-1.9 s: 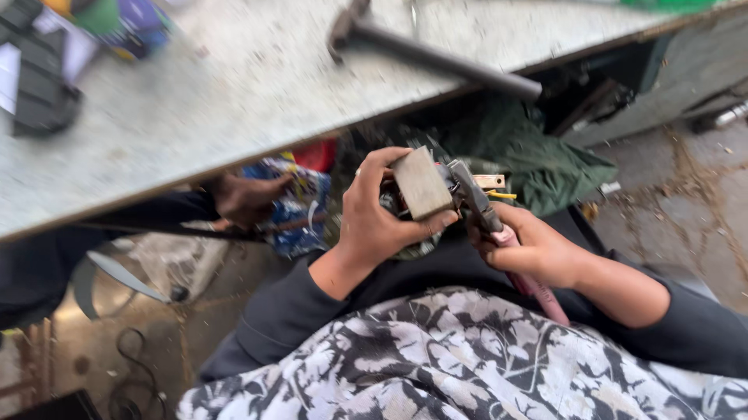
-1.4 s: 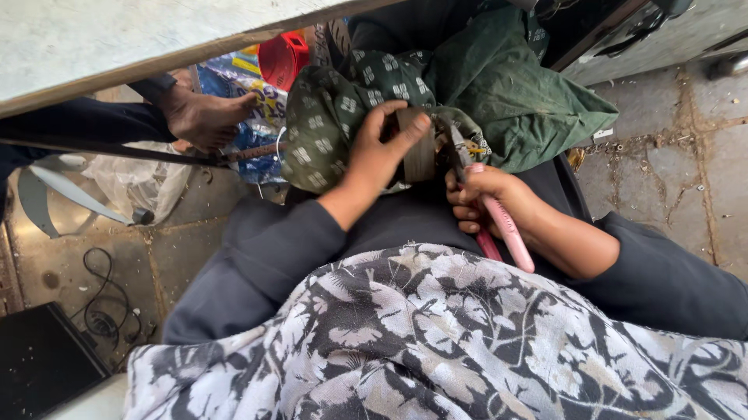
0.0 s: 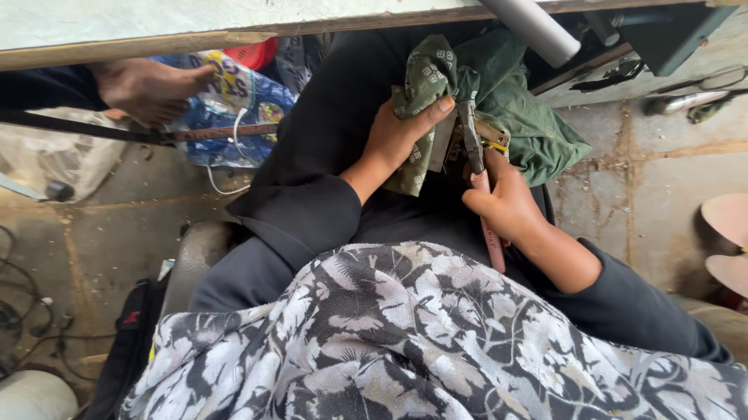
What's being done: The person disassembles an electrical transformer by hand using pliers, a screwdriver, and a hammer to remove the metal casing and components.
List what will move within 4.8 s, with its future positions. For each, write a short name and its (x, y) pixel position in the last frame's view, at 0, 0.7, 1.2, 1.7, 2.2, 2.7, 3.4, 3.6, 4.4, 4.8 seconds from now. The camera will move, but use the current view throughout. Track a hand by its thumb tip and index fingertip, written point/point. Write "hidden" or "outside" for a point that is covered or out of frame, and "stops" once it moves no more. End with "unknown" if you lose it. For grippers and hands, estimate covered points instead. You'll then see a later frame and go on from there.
small transformer with yellow wires: (450, 142) (447, 114) (448, 121) (452, 123) (435, 107) (435, 124) (441, 142) (439, 146) (442, 126) (447, 111)
red-handled pliers: (479, 175) (476, 139) (474, 138) (496, 131) (473, 129) (465, 138) (482, 161) (483, 160) (482, 150) (489, 128)
green patterned cloth: (428, 89) (409, 80) (399, 86) (412, 93) (406, 100) (410, 90) (409, 121) (408, 128) (410, 99) (413, 87)
left hand: (447, 102)/(445, 98) (433, 76)/(435, 75) (430, 87)/(416, 86) (428, 87)/(425, 89) (424, 77)/(408, 73) (425, 84)/(405, 79) (424, 103)/(422, 103) (423, 109)/(423, 114) (421, 93)/(415, 86) (428, 72)/(422, 72)
right hand: (469, 193)/(473, 163) (477, 170)/(500, 120) (487, 162)/(488, 121) (507, 162)/(492, 133) (489, 156)/(499, 129) (480, 160)/(483, 149) (500, 190)/(488, 163) (500, 187)/(495, 179) (501, 197)/(511, 151) (528, 159)/(528, 91)

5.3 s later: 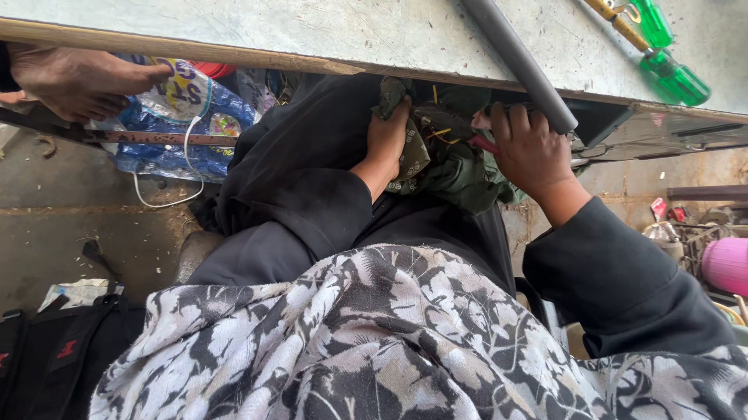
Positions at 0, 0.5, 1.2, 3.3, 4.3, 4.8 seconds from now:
small transformer with yellow wires: (424, 131) (433, 149) (426, 161) (487, 192) (397, 144) (413, 158)
red-handled pliers: (472, 134) (475, 159) (481, 187) (450, 194) (460, 184) (470, 199)
green patterned cloth: (402, 123) (409, 125) (417, 155) (507, 206) stops
left hand: (408, 95)/(407, 100) (423, 115)/(411, 117) (422, 125)/(410, 121) (566, 103)/(554, 85) (399, 177)/(390, 118) (410, 198)/(412, 125)
right hand: (499, 140)/(500, 108) (494, 183)/(506, 155) (494, 228)/(484, 211) (462, 222)/(473, 200) (454, 208)/(463, 177) (438, 223)/(459, 165)

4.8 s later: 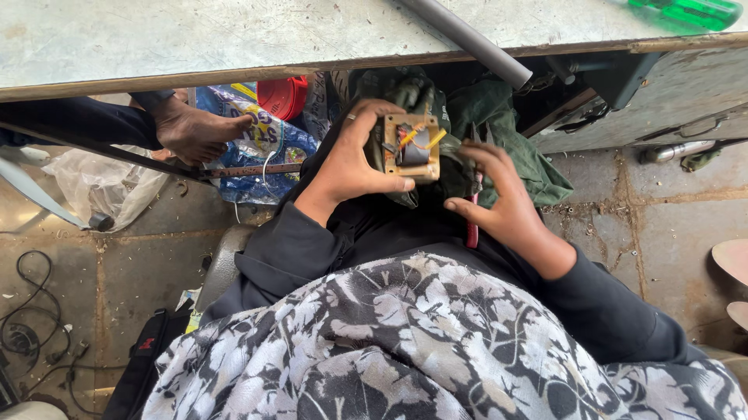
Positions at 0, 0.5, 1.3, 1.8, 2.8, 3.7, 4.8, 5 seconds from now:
small transformer with yellow wires: (410, 147) (464, 182) (497, 207) (491, 182) (394, 152) (399, 150) (411, 155) (413, 155)
red-handled pliers: (478, 181) (478, 181) (478, 181) (478, 181) (495, 180) (497, 190) (460, 188) (462, 189)
green patterned cloth: (407, 105) (407, 105) (375, 145) (417, 146) (420, 142) (414, 138) (417, 143) (418, 143)
left hand: (409, 185)/(400, 115) (444, 223)/(454, 125) (379, 96)/(351, 92) (422, 137)/(433, 124) (344, 119)/(391, 109) (346, 115)/(400, 109) (369, 117)/(422, 122) (369, 120)/(424, 126)
right hand: (446, 209)/(461, 148) (465, 228)/(484, 153) (516, 252)/(499, 166) (499, 213)/(501, 148) (489, 204)/(506, 185) (533, 201)/(536, 169) (459, 206)/(489, 173) (459, 210)/(490, 174)

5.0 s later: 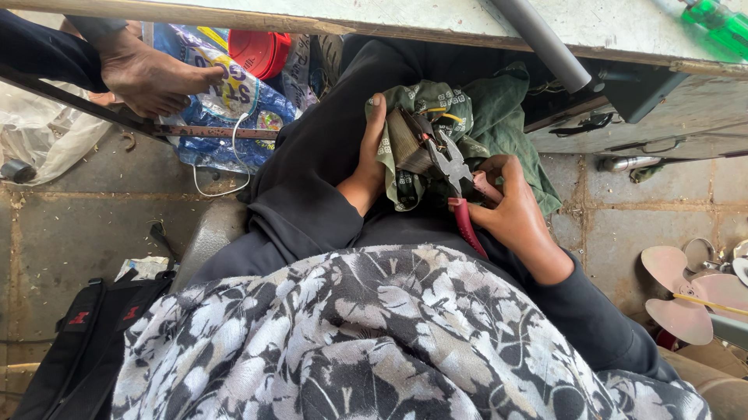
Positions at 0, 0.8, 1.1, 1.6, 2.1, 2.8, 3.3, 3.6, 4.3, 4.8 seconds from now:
small transformer with yellow wires: (411, 140) (425, 152) (413, 142) (412, 143) (408, 137) (405, 141) (406, 137) (409, 137) stops
green patterned cloth: (428, 131) (429, 120) (420, 125) (419, 123) (416, 120) (413, 122) (418, 132) (421, 130) stops
left hand: (374, 97)/(425, 111) (408, 127)/(417, 116) (389, 105)/(408, 110) (388, 106)/(406, 109) (385, 98)/(407, 105) (379, 101)/(402, 108) (376, 96)/(403, 102) (379, 93)/(407, 101) (385, 92)/(411, 104) (390, 97)/(410, 102)
right hand: (453, 202)/(487, 169) (454, 211)/(489, 174) (468, 199)/(479, 176) (462, 201)/(482, 173) (449, 202)/(474, 167) (464, 210)/(471, 176) (483, 208)/(478, 184) (481, 229)/(478, 203) (467, 233)/(478, 204) (468, 234)/(481, 204)

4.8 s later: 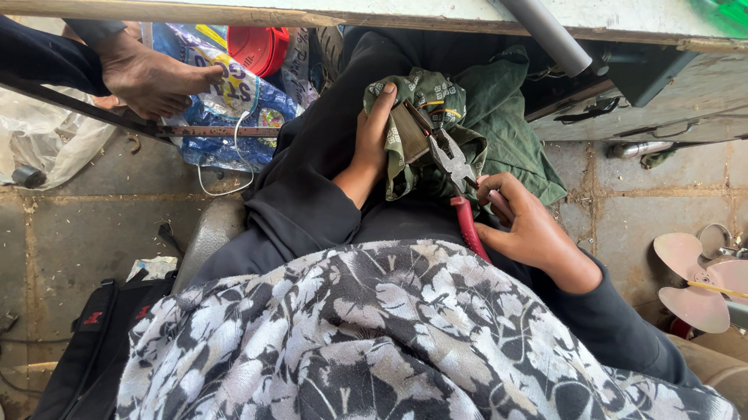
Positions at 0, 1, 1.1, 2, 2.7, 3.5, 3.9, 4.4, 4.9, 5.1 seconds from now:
small transformer with yellow wires: (411, 129) (417, 134) (417, 134) (420, 137) (420, 147) (414, 137) (417, 137) (420, 144) (424, 168) (424, 139)
red-handled pliers: (462, 182) (467, 183) (467, 183) (472, 186) (465, 180) (455, 173) (457, 173) (464, 170) (469, 183) (465, 157)
green patterned cloth: (425, 119) (423, 115) (421, 116) (415, 128) (427, 133) (426, 129) (425, 131) (428, 141) (438, 167) (433, 164)
left hand: (387, 88)/(408, 92) (396, 94)/(406, 96) (396, 95)/(405, 95) (406, 107)/(409, 101) (400, 99)/(425, 107) (395, 93)/(430, 104) (395, 97)/(421, 107) (396, 98)/(425, 108) (416, 113)/(436, 116) (387, 99)/(436, 112)
right hand: (470, 225)/(483, 194) (471, 221)/(480, 185) (460, 236)/(483, 185) (471, 225)/(468, 153) (467, 217)/(474, 151) (453, 208)/(466, 155) (452, 224)/(470, 152) (474, 197)/(475, 148) (479, 206)/(476, 159) (478, 194)/(479, 138)

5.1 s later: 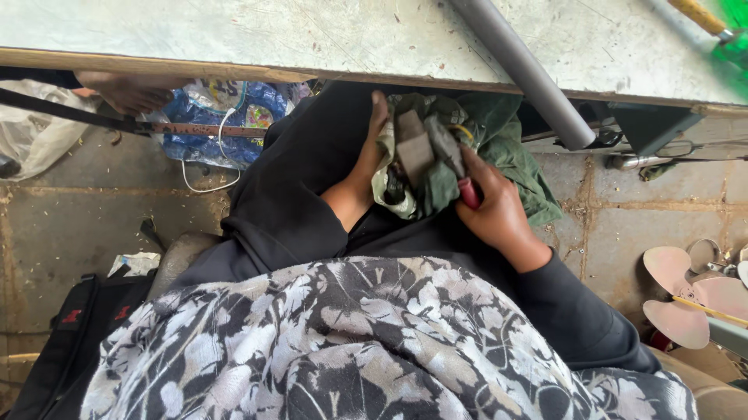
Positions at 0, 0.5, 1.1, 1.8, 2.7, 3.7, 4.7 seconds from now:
small transformer with yellow wires: (415, 145) (413, 148) (404, 166) (399, 142) (392, 158) (390, 147) (398, 149)
red-handled pliers: (453, 163) (445, 163) (435, 162) (469, 179) (428, 209) (426, 239) (420, 244)
green patterned cloth: (423, 169) (416, 173) (408, 193) (417, 190) (397, 194) (406, 184) (409, 180)
left hand: (381, 105)/(428, 118) (405, 130)/(405, 114) (397, 133)/(424, 151) (380, 110)/(415, 119) (373, 133)/(408, 145) (369, 127)/(399, 129) (373, 131)/(396, 123)
right hand: (464, 199)/(468, 146) (445, 198)/(455, 148) (429, 191)/(445, 153) (469, 217)/(482, 162) (426, 237)/(439, 191) (421, 261)/(424, 222) (442, 118)/(448, 61)

